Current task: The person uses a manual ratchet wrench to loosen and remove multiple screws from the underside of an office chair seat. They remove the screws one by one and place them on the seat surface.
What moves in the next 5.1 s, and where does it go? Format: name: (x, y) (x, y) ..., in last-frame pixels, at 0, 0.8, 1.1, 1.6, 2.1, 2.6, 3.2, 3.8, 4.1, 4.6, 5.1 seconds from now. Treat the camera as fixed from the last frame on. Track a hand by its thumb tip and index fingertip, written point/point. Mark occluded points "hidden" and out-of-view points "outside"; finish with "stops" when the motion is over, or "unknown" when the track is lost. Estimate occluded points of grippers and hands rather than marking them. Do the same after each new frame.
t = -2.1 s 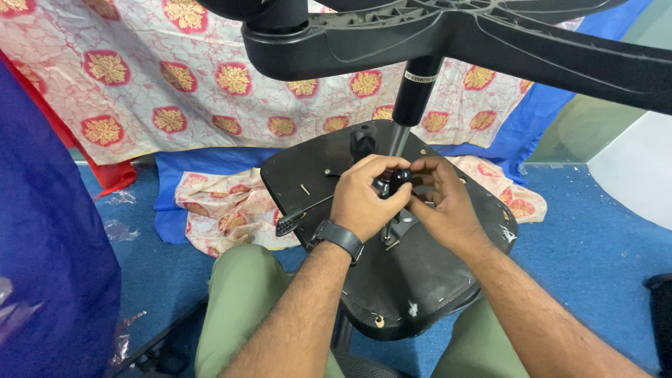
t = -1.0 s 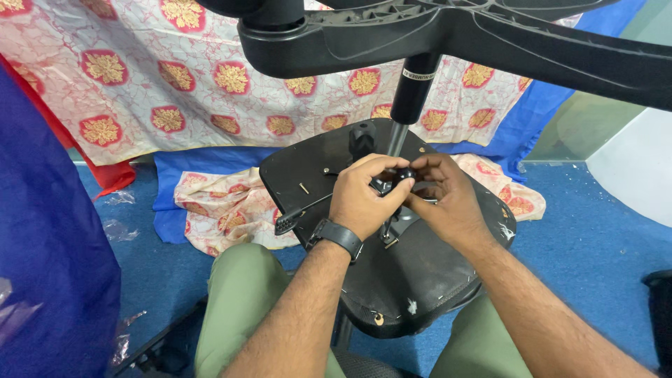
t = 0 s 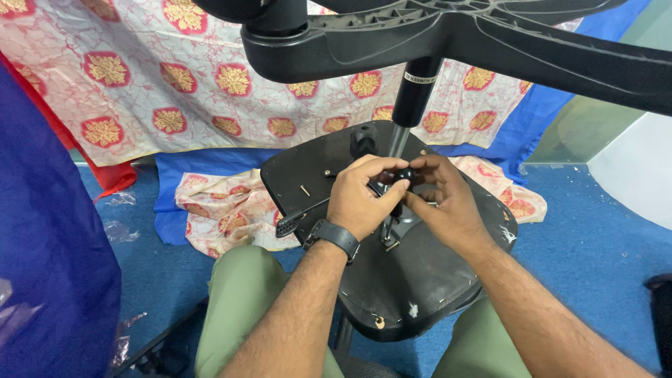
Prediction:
left hand: (407, 185)/(404, 164) (413, 186)/(400, 168) (415, 188)/(399, 170) (414, 189)/(400, 169) (415, 189)/(400, 171) (415, 187)/(403, 169) (414, 185)/(407, 165) (411, 183)/(400, 167) (414, 188)/(400, 169) (421, 194)/(404, 172) (415, 185)/(402, 169)

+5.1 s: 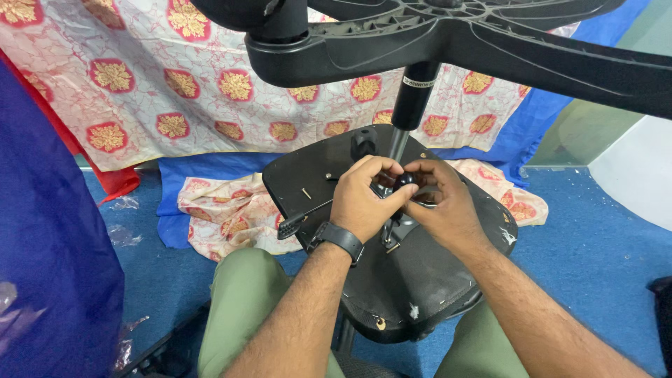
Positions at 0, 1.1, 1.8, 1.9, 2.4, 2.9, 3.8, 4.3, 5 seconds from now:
left hand: (413, 189)/(400, 173) (415, 192)/(400, 175) (408, 184)/(399, 170) (406, 184)/(395, 173) (415, 191)/(394, 176) (411, 190)/(405, 168) (406, 185)/(403, 166) (397, 194)/(401, 160) (409, 204)/(404, 165)

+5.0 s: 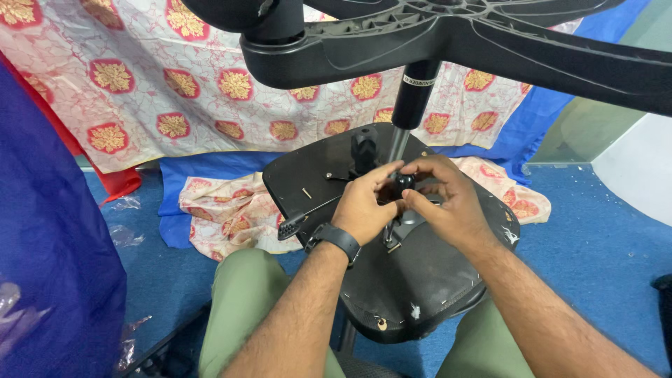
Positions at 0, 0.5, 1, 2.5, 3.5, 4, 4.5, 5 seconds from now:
left hand: (410, 203)/(405, 163) (410, 202)/(403, 168) (407, 205)/(392, 164) (408, 201)/(398, 185) (407, 208)/(395, 187) (405, 210)/(400, 189) (405, 211)/(402, 182) (402, 213)/(399, 189)

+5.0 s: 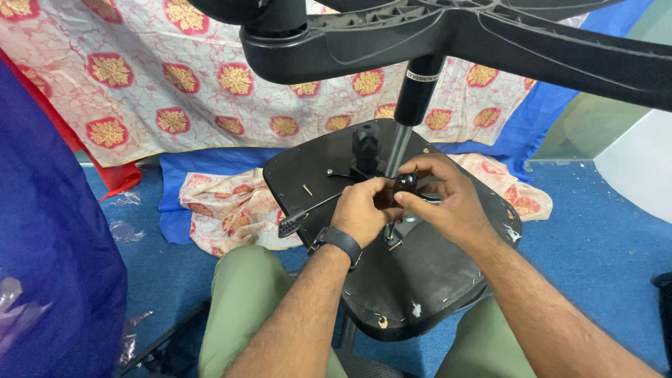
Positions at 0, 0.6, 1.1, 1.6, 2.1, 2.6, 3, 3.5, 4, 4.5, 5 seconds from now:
black-handled screwdriver: (404, 186) (406, 192) (414, 191) (437, 201) (450, 206) (447, 209) (450, 210) stops
left hand: (404, 211)/(400, 187) (404, 207)/(392, 195) (404, 210)/(401, 198) (383, 241)/(386, 226) (387, 241)/(388, 237) (383, 243)/(391, 230) (396, 242)/(391, 231) (395, 241)/(389, 234) (392, 239)/(388, 233) (391, 239)/(388, 232) (395, 235)/(387, 227)
right hand: (400, 200)/(405, 169) (393, 212)/(406, 167) (401, 206)/(407, 173) (433, 193)/(441, 173) (449, 194)/(465, 178) (446, 198)/(462, 182) (454, 198)/(471, 183) (448, 203)/(466, 189) (453, 204)/(469, 189) stops

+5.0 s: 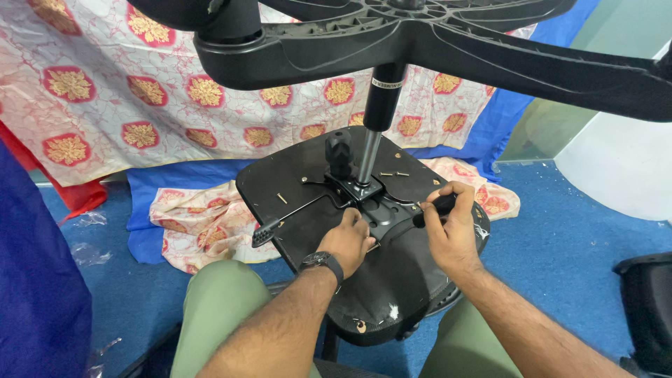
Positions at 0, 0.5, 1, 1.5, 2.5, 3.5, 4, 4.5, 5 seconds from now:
black-handled screwdriver: (422, 217) (427, 218) (434, 217) (452, 216) (462, 212) (436, 219) (433, 217) (435, 219) (431, 222)
black office chair: (368, 161) (368, 161) (368, 161) (375, 161) (393, 160) (377, 164) stops
left hand: (372, 240)/(365, 233) (358, 243)/(355, 237) (358, 240)/(355, 223) (379, 250)/(373, 228) (354, 243)/(361, 218) (321, 226)/(338, 205) (382, 255)/(388, 233) (382, 253)/(388, 239) (383, 255)/(388, 240)
right hand: (427, 206)/(444, 191) (435, 206)/(454, 192) (440, 209)/(475, 187) (458, 205)/(475, 198) (463, 198)/(467, 190) (446, 210)/(468, 186) (444, 212)/(475, 185) (447, 216)/(481, 194) (441, 218)/(477, 200)

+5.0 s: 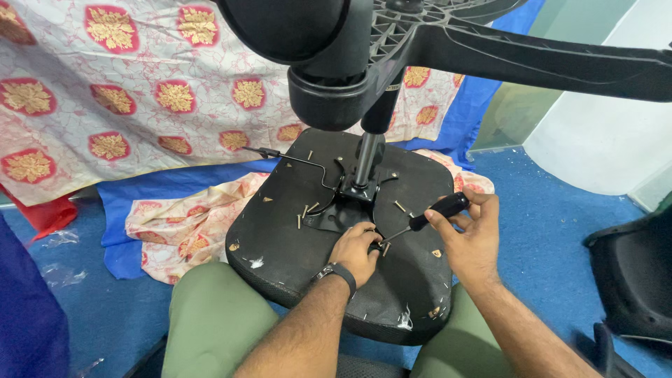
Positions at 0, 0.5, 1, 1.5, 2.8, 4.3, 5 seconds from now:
black-handled screwdriver: (422, 219) (423, 223) (421, 223) (424, 228) (423, 220) (436, 221) (433, 223)
right hand: (431, 215)/(464, 195) (452, 217)/(474, 199) (450, 221)/(467, 203) (445, 212)/(468, 203) (438, 213)/(462, 194) (440, 220)/(453, 198) (441, 219)/(454, 197)

